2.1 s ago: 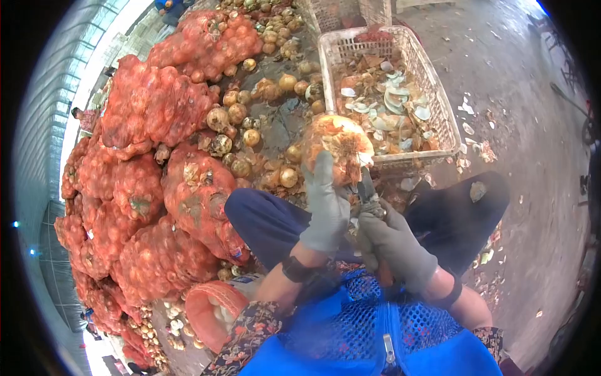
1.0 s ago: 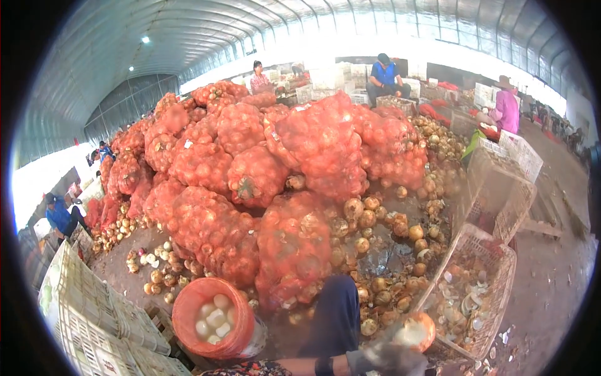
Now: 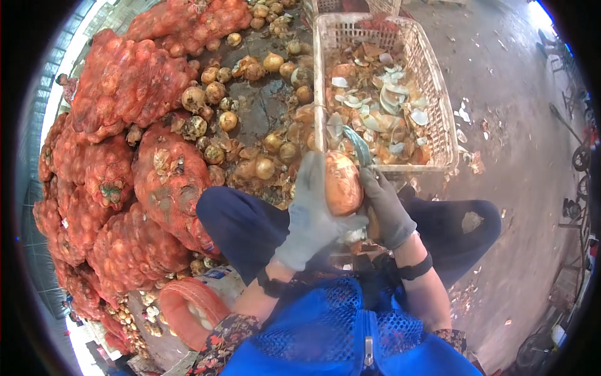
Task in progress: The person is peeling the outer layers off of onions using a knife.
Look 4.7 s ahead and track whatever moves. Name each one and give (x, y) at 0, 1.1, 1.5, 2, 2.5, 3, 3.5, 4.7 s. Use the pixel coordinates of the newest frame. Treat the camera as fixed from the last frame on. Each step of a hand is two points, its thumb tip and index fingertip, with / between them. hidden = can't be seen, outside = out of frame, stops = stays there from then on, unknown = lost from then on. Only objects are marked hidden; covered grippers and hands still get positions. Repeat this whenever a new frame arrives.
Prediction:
large onion: (341, 183) (319, 173) (322, 175) (320, 171) (318, 166) (310, 184) (303, 217) (362, 201)
curved knife: (364, 162) (351, 192) (350, 187) (350, 189) (345, 188) (365, 166) (392, 171) (391, 165)
left hand: (351, 210)/(314, 155) (324, 181)/(301, 158) (330, 183)/(300, 159) (326, 176)/(299, 159) (317, 162)/(301, 153) (264, 178)/(298, 162) (229, 203)/(292, 170) (341, 193)/(309, 140)
right hand: (366, 167)/(349, 172) (354, 212)/(362, 200) (352, 203)/(359, 193) (357, 204)/(359, 190) (352, 207)/(356, 195) (370, 161)/(350, 166) (394, 211)/(376, 207) (416, 175)/(361, 162)

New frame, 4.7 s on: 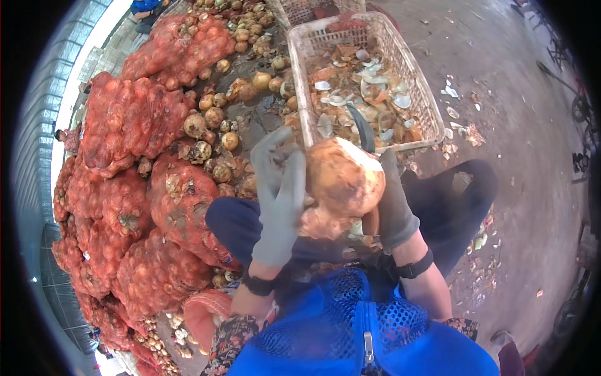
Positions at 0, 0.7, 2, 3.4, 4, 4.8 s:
large onion: (344, 179) (309, 182) (254, 149) (320, 231) (324, 243) (296, 221)
curved knife: (367, 143) (405, 137) (334, 201) (347, 214) (361, 239) (379, 286)
left hand: (324, 175)/(287, 133) (313, 209)/(259, 162) (256, 186)/(247, 144) (273, 232)/(311, 210) (284, 244)/(327, 221) (250, 226)/(291, 198)
right hand: (393, 147)/(340, 146) (363, 182)/(380, 151) (334, 239)/(338, 208) (354, 243)/(363, 223) (358, 266)/(377, 227) (364, 293)/(384, 262)

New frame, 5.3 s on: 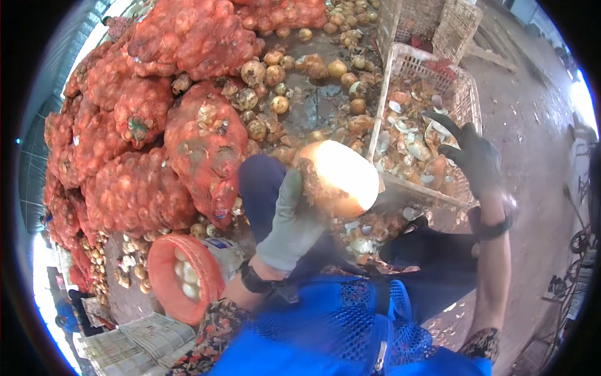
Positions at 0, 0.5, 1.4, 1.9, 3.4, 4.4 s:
large onion: (337, 179) (371, 188) (365, 187) (372, 212) (361, 221) (353, 213)
curved knife: (451, 129) (387, 200) (404, 167) (404, 192) (386, 233) (415, 249)
left hand: (286, 170)/(328, 149) (336, 187)/(363, 163) (304, 171)/(353, 151) (323, 199)/(370, 175) (385, 257)/(385, 210) (290, 197)/(355, 188)
right hand: (441, 152)/(461, 138) (383, 229)/(416, 208) (402, 211)/(409, 183) (398, 232)/(411, 206) (383, 251)/(396, 234) (409, 262)/(418, 236)

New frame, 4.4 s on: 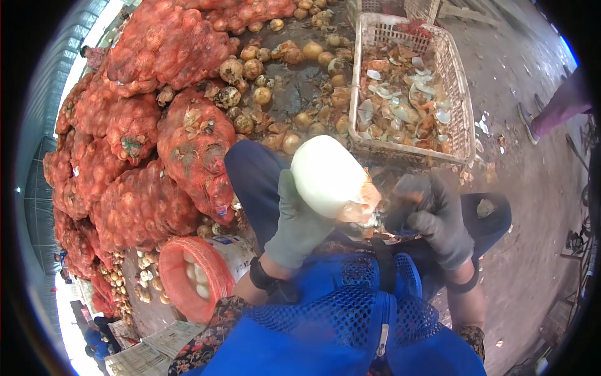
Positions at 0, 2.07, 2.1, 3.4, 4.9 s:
large onion: (331, 179) (341, 183) (342, 180) (352, 174) (328, 143)
curved knife: (402, 207) (376, 176) (377, 173) (373, 222) hidden
left hand: (264, 173)/(330, 154) (335, 222)/(303, 141) (337, 223)/(305, 140) (307, 161)/(343, 142) (282, 134)/(334, 119)
right hand: (397, 221)/(404, 193) (366, 198)/(377, 188) (367, 196)/(376, 188) (359, 253)/(393, 222) (360, 227)/(378, 202)

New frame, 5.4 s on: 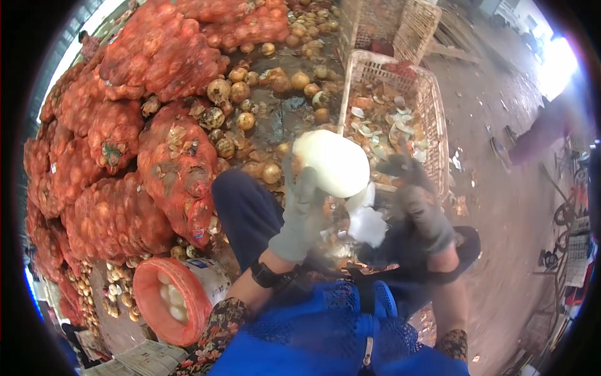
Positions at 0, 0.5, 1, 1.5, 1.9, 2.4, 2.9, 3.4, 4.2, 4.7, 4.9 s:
large onion: (332, 164) (351, 170) (307, 153) (351, 163) (336, 196) (316, 191) (330, 205) (337, 214) (316, 211) (340, 202) (338, 190)
curved knife: (394, 169) (412, 167) (457, 168) (389, 174) (377, 199) (376, 192) (381, 184) (367, 199) (392, 221) (405, 234) (422, 175)
left hand: (319, 175)/(311, 140) (364, 196)/(322, 137) (259, 154)/(309, 129) (353, 206)/(310, 127) (356, 227)/(303, 163) (316, 214)/(287, 165) (299, 203)/(322, 175) (313, 223)/(333, 181) (293, 209)/(320, 205) (297, 192)/(342, 187) (315, 196)/(321, 163)
right hand: (400, 193)/(400, 155) (378, 198)/(377, 170) (425, 188)/(429, 158) (366, 200)/(363, 169) (361, 225)/(358, 184) (358, 211)/(358, 184) (380, 224)/(398, 186) (366, 234)/(377, 205) (351, 237)/(371, 225) (421, 221)/(401, 216) (420, 179)/(430, 169)

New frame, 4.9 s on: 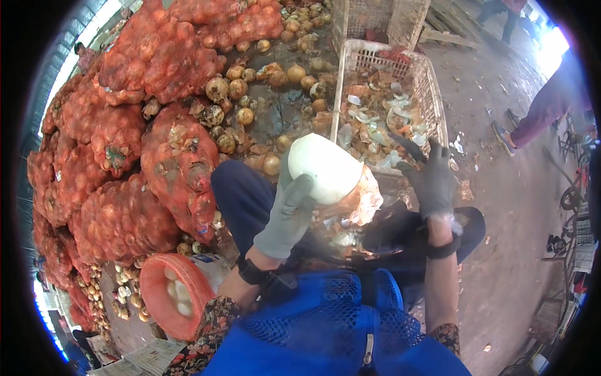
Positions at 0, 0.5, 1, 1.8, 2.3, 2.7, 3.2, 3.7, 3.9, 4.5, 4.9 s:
large onion: (325, 170) (326, 163) (317, 167) (335, 187) (340, 186) (341, 190) (351, 192) (312, 163) (310, 159) (328, 173) (314, 172)
curved knife: (415, 153) (386, 169) (391, 151) (363, 186) (366, 181) (360, 201) (371, 203) (412, 189) (434, 147) (374, 173) (375, 146)
left hand: (300, 176)/(309, 146) (292, 173)/(315, 149) (280, 173)/(308, 151) (318, 193)/(341, 167) (317, 194)/(342, 173) (310, 185)/(340, 178) (337, 221)/(354, 181) (278, 158)/(312, 146) (281, 167)/(304, 144) (347, 198)/(287, 149) (285, 180)/(293, 149)
right hand: (413, 157)/(423, 147) (383, 185)/(384, 165) (404, 170)/(391, 170) (357, 214)/(375, 186) (351, 213)/(386, 199) (347, 225)/(381, 206) (360, 234)/(394, 215) (397, 197)/(419, 180) (425, 162)/(440, 153) (352, 201)/(363, 164) (364, 182)/(372, 164)

